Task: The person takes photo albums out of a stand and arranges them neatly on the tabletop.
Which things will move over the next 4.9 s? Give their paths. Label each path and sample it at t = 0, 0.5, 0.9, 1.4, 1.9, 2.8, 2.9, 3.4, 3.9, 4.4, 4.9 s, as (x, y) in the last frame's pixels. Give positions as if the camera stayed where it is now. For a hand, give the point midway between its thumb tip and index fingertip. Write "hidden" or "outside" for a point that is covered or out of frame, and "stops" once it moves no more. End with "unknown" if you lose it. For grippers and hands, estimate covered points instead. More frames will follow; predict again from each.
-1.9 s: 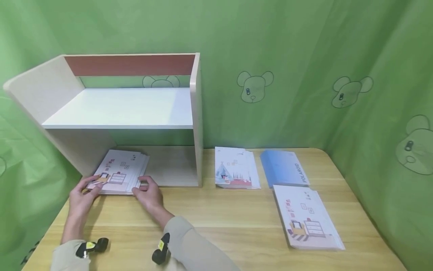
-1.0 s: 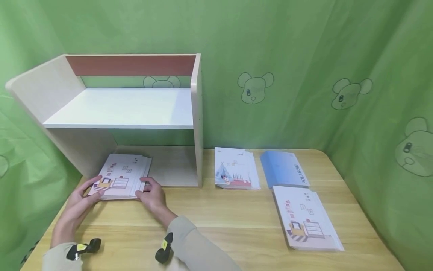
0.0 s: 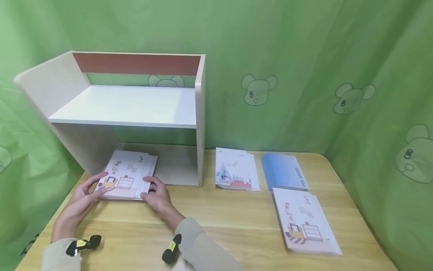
stack of white photo albums with room illustration: (129, 175) (128, 178) (130, 177) (134, 176) (139, 177) (144, 180) (144, 181) (146, 183) (149, 185) (150, 184) (154, 185)
left hand: (121, 180) (122, 183) (124, 182) (128, 183) (131, 185) (137, 188) (137, 188) (138, 190) (141, 193) (142, 192) (145, 193)
right hand: (154, 187) (157, 190) (159, 190) (163, 189) (168, 189) (176, 190) (176, 191) (178, 194) (181, 196) (183, 196) (188, 197)

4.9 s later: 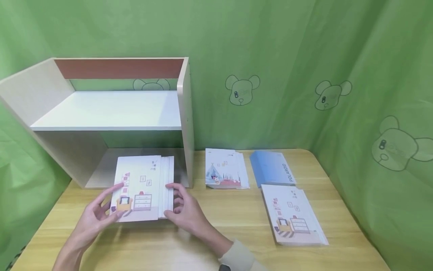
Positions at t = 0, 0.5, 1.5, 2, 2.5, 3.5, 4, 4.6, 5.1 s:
stack of white photo albums with room illustration: (143, 188) (145, 187) (148, 187) (151, 187) (155, 188) (163, 189) (169, 189) (177, 191) (184, 191)
left hand: (134, 197) (137, 197) (138, 198) (141, 198) (144, 199) (154, 200) (159, 201) (168, 202) (175, 202)
right hand: (177, 198) (180, 199) (183, 200) (187, 199) (191, 201) (200, 201) (205, 201) (213, 203) (219, 204)

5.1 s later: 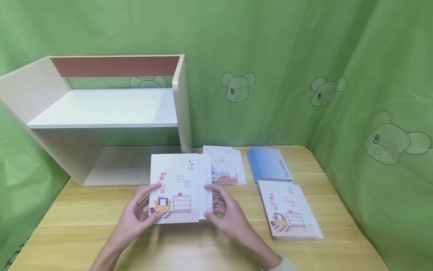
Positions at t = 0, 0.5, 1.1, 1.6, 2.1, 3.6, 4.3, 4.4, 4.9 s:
stack of white photo albums with room illustration: (181, 187) (187, 189) (195, 189) (202, 190) (211, 191) (226, 204) (228, 208) stops
left hand: (172, 199) (179, 199) (188, 198) (194, 200) (203, 201) (216, 212) (218, 216) stops
right hand: (216, 200) (222, 200) (230, 201) (237, 203) (246, 205) (259, 217) (260, 221) stops

